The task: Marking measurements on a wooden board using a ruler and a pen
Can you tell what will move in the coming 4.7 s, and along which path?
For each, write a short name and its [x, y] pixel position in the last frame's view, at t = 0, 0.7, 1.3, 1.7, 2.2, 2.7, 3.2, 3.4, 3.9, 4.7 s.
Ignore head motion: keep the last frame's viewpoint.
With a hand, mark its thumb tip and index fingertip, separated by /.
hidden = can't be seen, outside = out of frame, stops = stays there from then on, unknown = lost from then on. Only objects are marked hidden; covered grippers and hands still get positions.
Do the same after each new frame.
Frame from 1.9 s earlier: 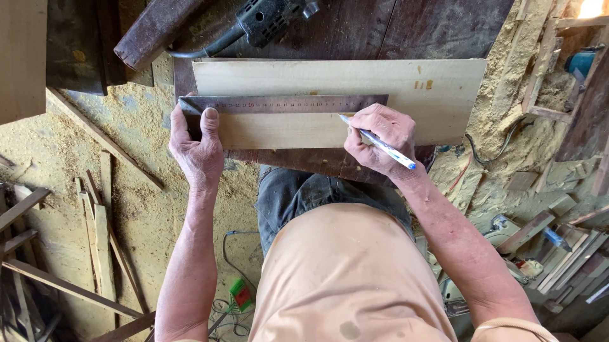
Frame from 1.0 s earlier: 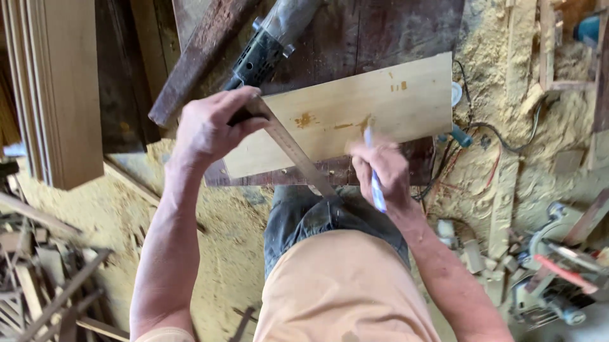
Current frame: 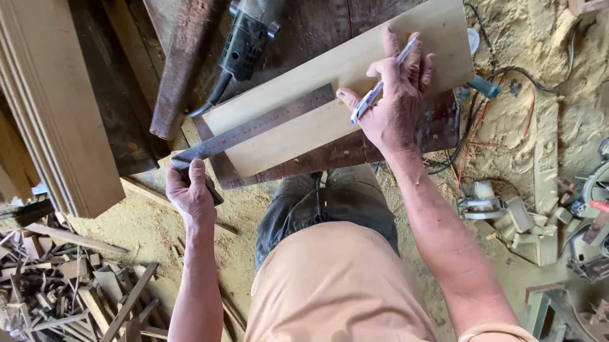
metal try square ruler with black handle: [252, 126] [255, 130] [255, 130] [255, 130] [244, 137] [332, 133] [337, 129] stops
white and blue pen: [383, 81] [385, 80] [386, 79] [387, 78] [387, 83] [387, 140] [381, 138] stops
left hand: [195, 161]/[194, 171] [198, 163]/[196, 174] [199, 163]/[196, 173] [199, 163]/[197, 173] [183, 161]/[183, 167] [311, 67]/[308, 39] [291, 74]/[297, 48] [295, 72]/[294, 49] [291, 72]/[296, 48] [288, 70]/[297, 48]
right hand: [338, 91]/[374, 77] [336, 91]/[375, 79] [338, 91]/[375, 76] [337, 93]/[376, 74] [346, 89]/[377, 74] [359, 136]/[373, 139] [349, 136]/[370, 138] [346, 137]/[369, 139] [347, 140]/[370, 140] [344, 143]/[369, 140]

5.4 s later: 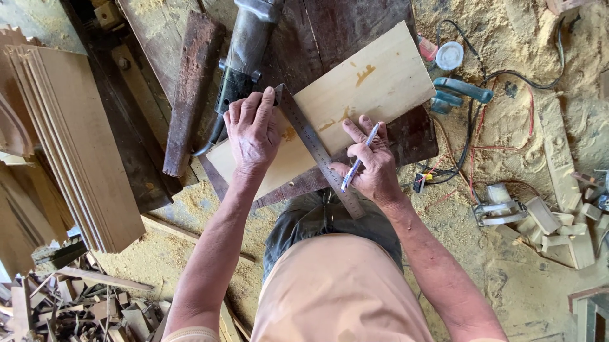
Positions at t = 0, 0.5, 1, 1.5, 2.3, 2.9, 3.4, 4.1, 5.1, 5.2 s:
metal try square ruler with black handle: [317, 149] [317, 150] [317, 149] [317, 151] [314, 149] [315, 149] [314, 150] [315, 155] [180, 226] [177, 224]
white and blue pen: [361, 157] [361, 158] [362, 156] [366, 159] [342, 165] [336, 153] [340, 141] [371, 180] [295, 204] [298, 198]
left hand: [269, 109]/[273, 90] [279, 109]/[273, 90] [296, 115]/[271, 90] [297, 116]/[273, 91] [296, 116]/[271, 90] [296, 115]/[270, 91] [295, 117]/[270, 92] [280, 113]/[264, 93] [196, 194]/[210, 196] [198, 194]/[211, 196]
right hand: [326, 166]/[349, 158] [326, 166]/[349, 159] [326, 166]/[349, 158] [343, 158]/[345, 144] [325, 150]/[321, 148] [322, 149]/[320, 150] [321, 133]/[316, 130] [344, 169]/[341, 169] [276, 201]/[273, 199] [279, 193]/[276, 191]

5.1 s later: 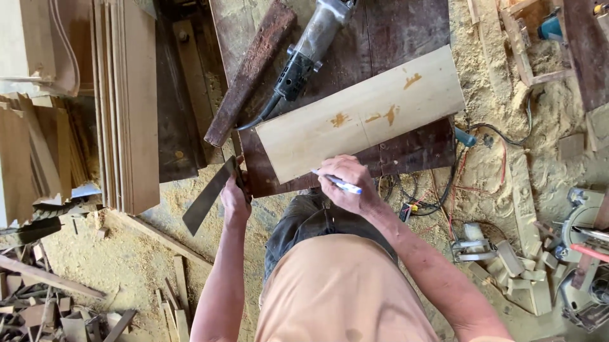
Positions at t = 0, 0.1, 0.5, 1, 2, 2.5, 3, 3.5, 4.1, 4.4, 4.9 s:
metal try square ruler with black handle: [209, 195] [206, 193] [198, 193] [174, 195] [179, 173] [218, 178] [193, 171] [171, 142] [185, 160] stops
white and blue pen: [338, 181] [343, 175] [372, 148] [409, 156] [436, 123] [402, 145] [389, 165] [395, 139] [396, 137] [397, 136] [395, 144]
pale wooden board with brown stains: [362, 113] [362, 113] [362, 113] [362, 113] [364, 89] [365, 87] [370, 97] stops
left hand: [231, 167]/[244, 170] [231, 167]/[244, 171] [233, 169]/[239, 169] [225, 156]/[238, 162] [254, 138]/[266, 156] [257, 147]/[263, 133] [262, 158]/[272, 173] [255, 146]/[279, 144] [260, 145]/[283, 145] stops
right hand: [319, 176]/[318, 174] [326, 168]/[322, 166] [357, 140]/[356, 138] [394, 139]/[393, 137] [429, 101]/[429, 101] [405, 127]/[400, 122] [394, 153]/[397, 141] [379, 124]/[385, 123] [380, 122]/[384, 122] [383, 122]/[386, 122] [380, 129]/[383, 128]

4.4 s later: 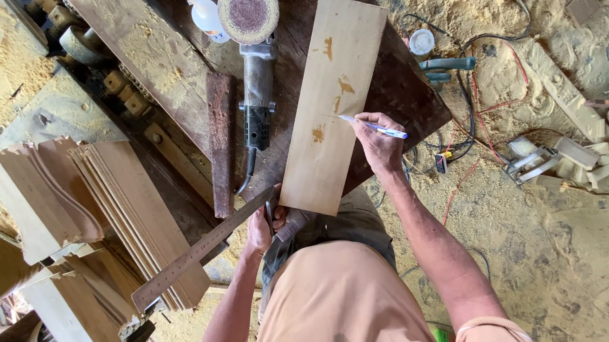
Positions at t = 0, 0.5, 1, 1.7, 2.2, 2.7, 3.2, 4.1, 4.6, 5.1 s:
metal try square ruler with black handle: [207, 246] [208, 244] [195, 267] [193, 280] stops
white and blue pen: [374, 126] [374, 139] [380, 108] [373, 114] [373, 114] [371, 127] [368, 182] [368, 181] [370, 170] [368, 183]
left hand: [259, 199]/[280, 185] [260, 197]/[280, 184] [251, 204]/[271, 210] [242, 213]/[262, 204] [243, 211]/[265, 203] [249, 212]/[251, 193] stops
right hand: [353, 121]/[357, 119] [353, 133]/[355, 129] [363, 109]/[363, 107] [354, 117]/[355, 116] [353, 115]/[355, 115] [353, 130]/[354, 129] [352, 189]/[352, 188] [356, 190]/[354, 190] [357, 179]/[355, 178] [354, 193]/[353, 191]

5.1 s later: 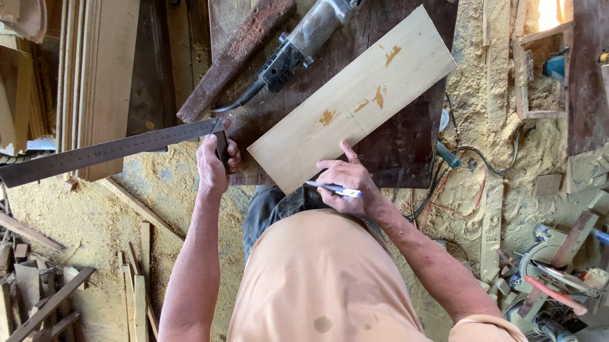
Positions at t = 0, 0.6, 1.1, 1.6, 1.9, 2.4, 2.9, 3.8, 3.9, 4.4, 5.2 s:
white and blue pen: [334, 188] [340, 183] [347, 173] [366, 151] [382, 136] [375, 143] [373, 144] [361, 156] [353, 167] [344, 182] [367, 150]
right hand: [318, 188]/[318, 186] [324, 182]/[324, 181] [330, 172]/[331, 169] [350, 142]/[349, 142] [367, 128]/[370, 125] [363, 131]/[364, 128] [359, 134]/[359, 133] [342, 150]/[345, 148] [337, 157]/[338, 157] [325, 176]/[326, 175] [351, 141]/[351, 141]

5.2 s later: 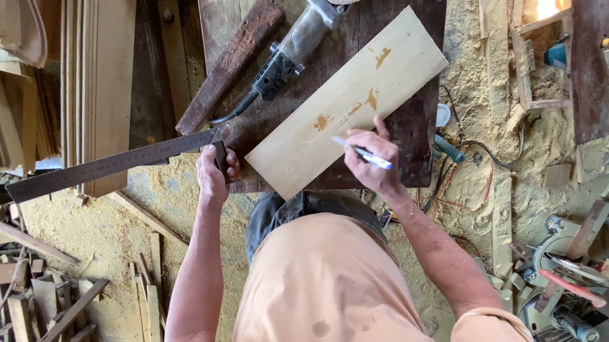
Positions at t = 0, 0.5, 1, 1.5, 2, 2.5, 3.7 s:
metal try square ruler with black handle: [114, 164] [115, 163] [137, 214] [114, 202] [166, 214] [182, 232] [200, 133]
white and blue pen: [363, 153] [396, 142] [455, 84] [427, 125] [426, 121] [425, 122] [400, 106]
pale wooden board with brown stains: [346, 104] [346, 104] [346, 104] [322, 122] [314, 124] [316, 124] [310, 128]
left hand: [213, 146]/[226, 131] [212, 145]/[227, 131] [233, 165]/[238, 167] [232, 166]/[228, 172] [228, 164]/[227, 174] [227, 166]/[224, 170] [199, 156]/[196, 153]
right hand: [346, 145]/[346, 145] [383, 131]/[382, 128] [442, 73]/[453, 59] [409, 103]/[419, 104] [406, 108]/[416, 110] [406, 107]/[413, 109] [392, 108]/[397, 87]

